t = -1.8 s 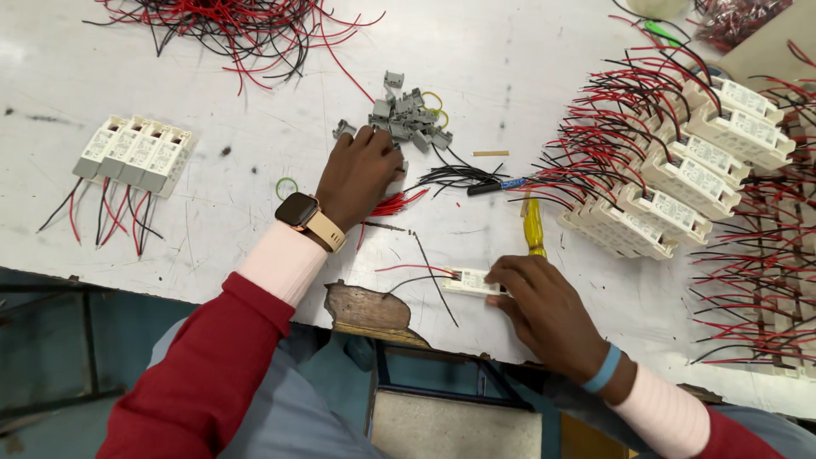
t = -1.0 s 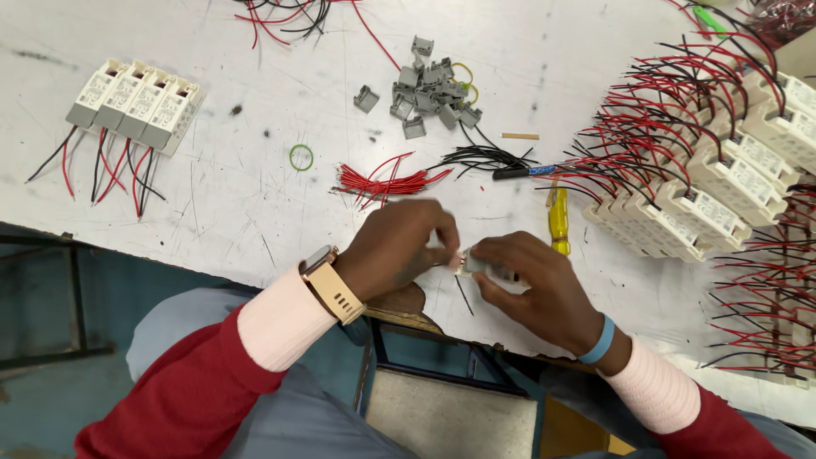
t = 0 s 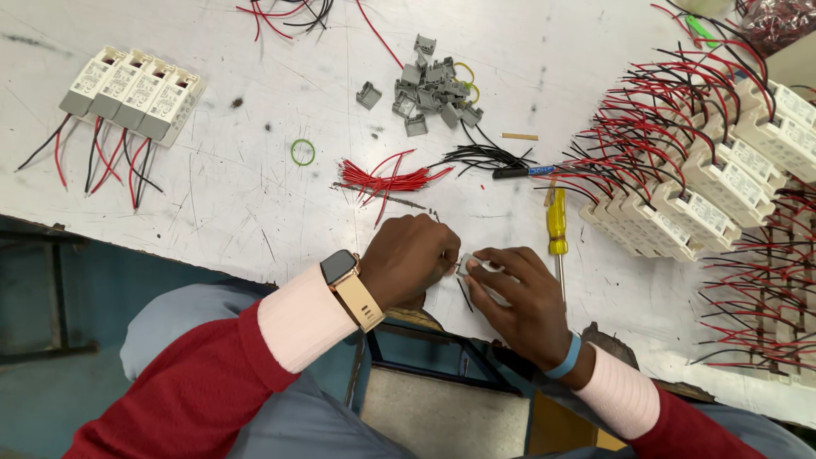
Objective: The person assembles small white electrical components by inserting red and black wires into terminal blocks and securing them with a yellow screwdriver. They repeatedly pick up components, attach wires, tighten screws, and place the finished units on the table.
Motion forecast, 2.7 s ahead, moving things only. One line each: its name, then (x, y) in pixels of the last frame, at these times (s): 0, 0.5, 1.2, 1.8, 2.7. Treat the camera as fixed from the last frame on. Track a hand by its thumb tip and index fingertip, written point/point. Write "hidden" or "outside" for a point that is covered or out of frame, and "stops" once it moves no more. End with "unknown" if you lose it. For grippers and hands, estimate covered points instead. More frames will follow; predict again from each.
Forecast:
white module with red and black wires: (482, 268) (479, 275) (520, 253) (562, 274) (563, 283)
gray plastic end cap: (465, 264) (463, 270) (493, 250) (535, 269) (535, 280)
left hand: (446, 263)/(445, 266) (449, 266)/(442, 270) (500, 261)/(501, 238) (539, 282)/(541, 244) (542, 271)/(547, 249)
right hand: (470, 285)/(470, 265) (466, 291)/(466, 263) (507, 271)/(526, 237) (519, 279)/(558, 253) (534, 290)/(561, 255)

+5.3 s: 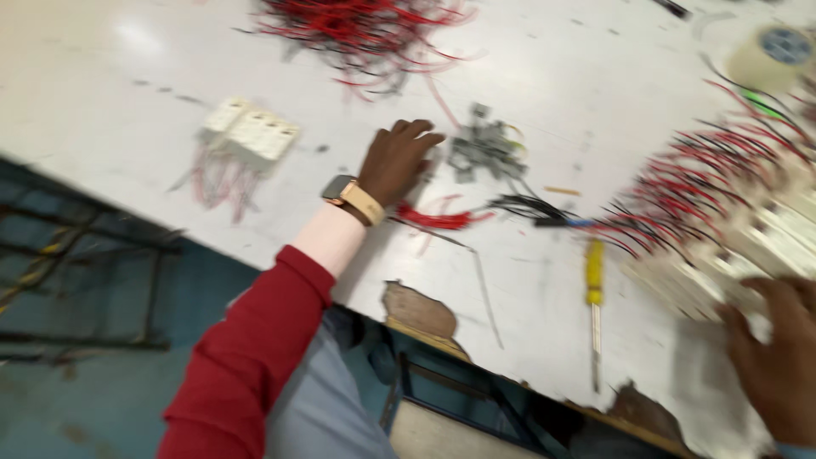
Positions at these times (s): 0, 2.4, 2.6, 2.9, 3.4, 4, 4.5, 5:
white module with red and black wires: (746, 283) hidden hidden (520, 341) (543, 341) (577, 342) (594, 362) (595, 363)
gray plastic end cap: hidden hidden (500, 328) (517, 336) (537, 335) (567, 333) (575, 342) (575, 346)
right hand: (724, 310)/(750, 290) (531, 346)/(540, 323) (538, 351)/(545, 329) (548, 365)/(557, 331) (546, 362)/(550, 337) (566, 352)/(579, 327) (571, 357)/(583, 340) (567, 362)/(587, 343)

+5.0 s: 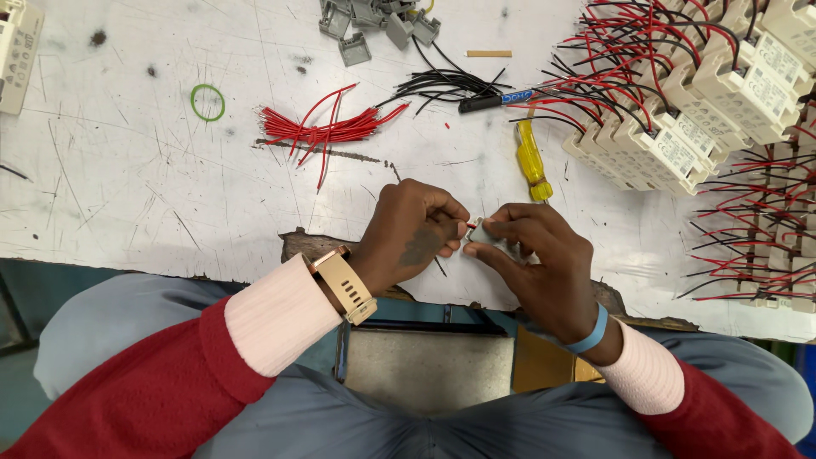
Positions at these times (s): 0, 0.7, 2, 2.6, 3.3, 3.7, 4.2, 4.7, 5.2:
white module with red and black wires: (502, 244) (508, 251) (487, 175) (491, 223) (483, 216) (479, 211) (503, 198) (499, 193) (495, 185)
gray plastic end cap: (481, 231) (477, 240) hidden (528, 254) (520, 245) (521, 241) (523, 235) (518, 234) (497, 222)
left hand: (455, 223)/(467, 225) (471, 234)/(472, 235) (473, 176)/(477, 150) (488, 225)/(476, 204) (478, 214)/(477, 194) (483, 217)/(480, 199) (481, 213)/(456, 175) (498, 213)/(494, 192) (474, 191)/(474, 173)
right hand: (474, 252)/(491, 226) (478, 257)/(497, 234) (471, 202)/(473, 187) (497, 246)/(519, 219) (493, 236)/(504, 203) (487, 226)/(502, 207) (505, 212)/(514, 188) (498, 215)/(511, 186) (489, 212)/(501, 184)

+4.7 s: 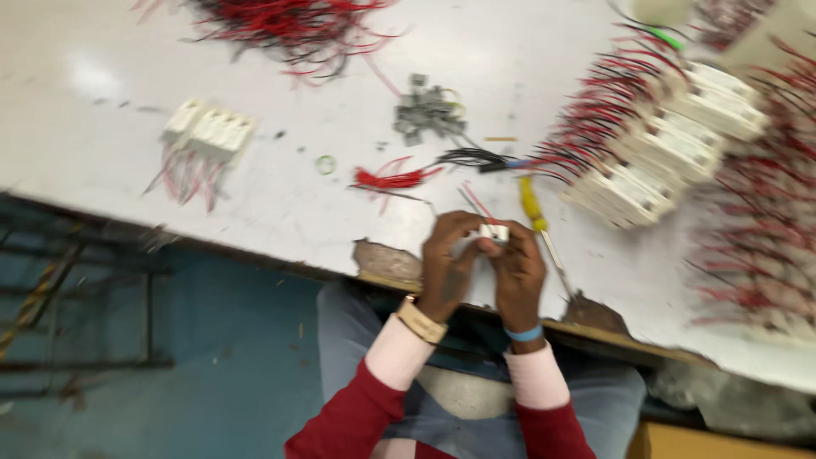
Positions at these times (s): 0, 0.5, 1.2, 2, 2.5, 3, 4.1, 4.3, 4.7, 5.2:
white module with red and black wires: (495, 235) (494, 230) (430, 224) (240, 139) (264, 134) stops
white module with red and black wires: hidden hidden hidden hidden hidden (643, 193) (494, 243) (494, 239) (495, 240) (509, 245)
gray plastic end cap: (491, 241) (481, 235) (398, 237) hidden hidden (264, 148) stops
gray plastic end cap: hidden hidden hidden hidden hidden hidden hidden hidden (468, 135) (495, 233)
left hand: (488, 241)/(483, 224) (471, 229)/(473, 217) (408, 249)/(399, 220) (250, 145)/(159, 112) (256, 150)/(163, 95) (502, 263)/(496, 223) (449, 133)/(442, 125) (452, 137)/(449, 131) (480, 133)/(472, 131) (495, 247)/(495, 246)
right hand: (491, 247)/(500, 225) (482, 243)/(491, 222) (485, 237)/(481, 219) (473, 245)/(474, 236) (472, 245)/(472, 237) (615, 207)/(639, 184) (494, 258)/(497, 236) (496, 255)/(499, 234) (494, 254)/(498, 233) (492, 249)/(501, 232)

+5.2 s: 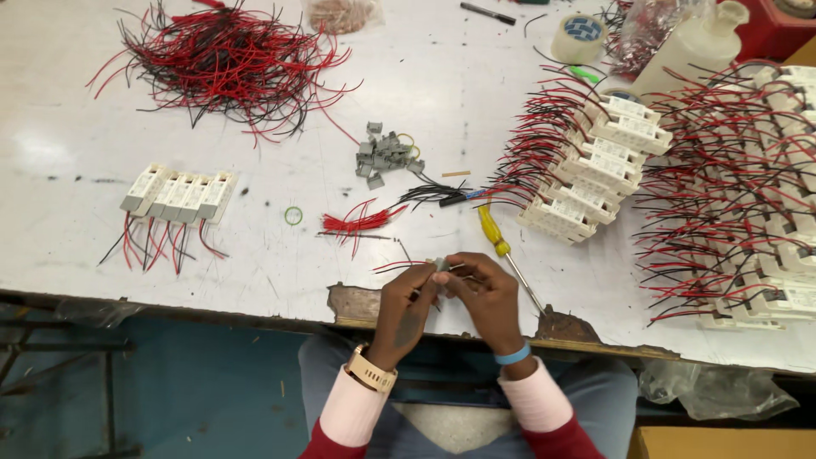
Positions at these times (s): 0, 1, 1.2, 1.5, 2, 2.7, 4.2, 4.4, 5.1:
gray plastic end cap: (441, 265) (440, 264) (439, 264) (437, 273) (434, 274) (440, 275) (440, 275) (436, 278) (444, 282)
left hand: (443, 279)/(445, 277) (422, 267)/(420, 260) (438, 270)/(437, 254) (440, 279)/(436, 257) (442, 284)/(440, 254) (445, 279)/(441, 251) (437, 281)/(440, 250) (444, 298)/(437, 256) (446, 297)/(435, 271)

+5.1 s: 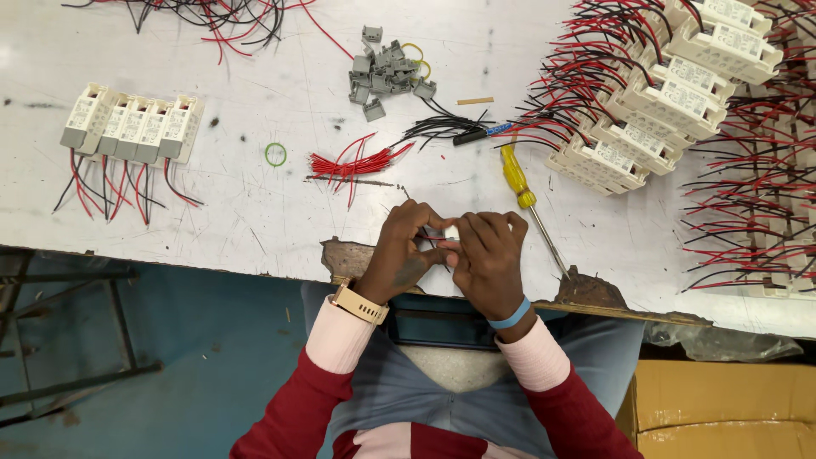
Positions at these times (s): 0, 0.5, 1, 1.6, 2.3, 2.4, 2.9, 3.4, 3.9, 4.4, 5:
white module with red and black wires: (456, 235) (465, 227) (498, 225) (498, 218) (211, 98) (122, 103) (110, 123) stops
white module with red and black wires: hidden hidden hidden hidden hidden hidden hidden hidden (608, 160) (613, 154) (485, 236)
yellow screwdriver: (528, 201) (528, 201) (523, 191) (511, 249) (509, 198) (506, 200) (496, 208) (494, 213) (523, 206) stops
gray plastic end cap: (456, 237) (462, 239) (473, 229) (475, 230) (198, 125) (115, 129) (108, 138) (102, 145) stops
left hand: (457, 256)/(446, 226) (450, 223)/(447, 220) (468, 251)/(456, 223) (472, 248)/(454, 227) (202, 146)/(179, 149) (116, 136)/(84, 140) (131, 143)/(47, 121) (285, 117)/(275, 99) (368, 115)/(360, 110) (427, 221)/(424, 214) (427, 237)/(415, 218)
right hand: (449, 249)/(455, 220) (464, 194)/(462, 200) (530, 217)/(539, 218) (514, 277)/(514, 281) (528, 227)/(536, 225) (523, 227)/(530, 225) (514, 234)/(520, 230) (508, 244)/(512, 232) (599, 178)/(633, 160) (611, 169)/(637, 167) (493, 251)/(505, 224)

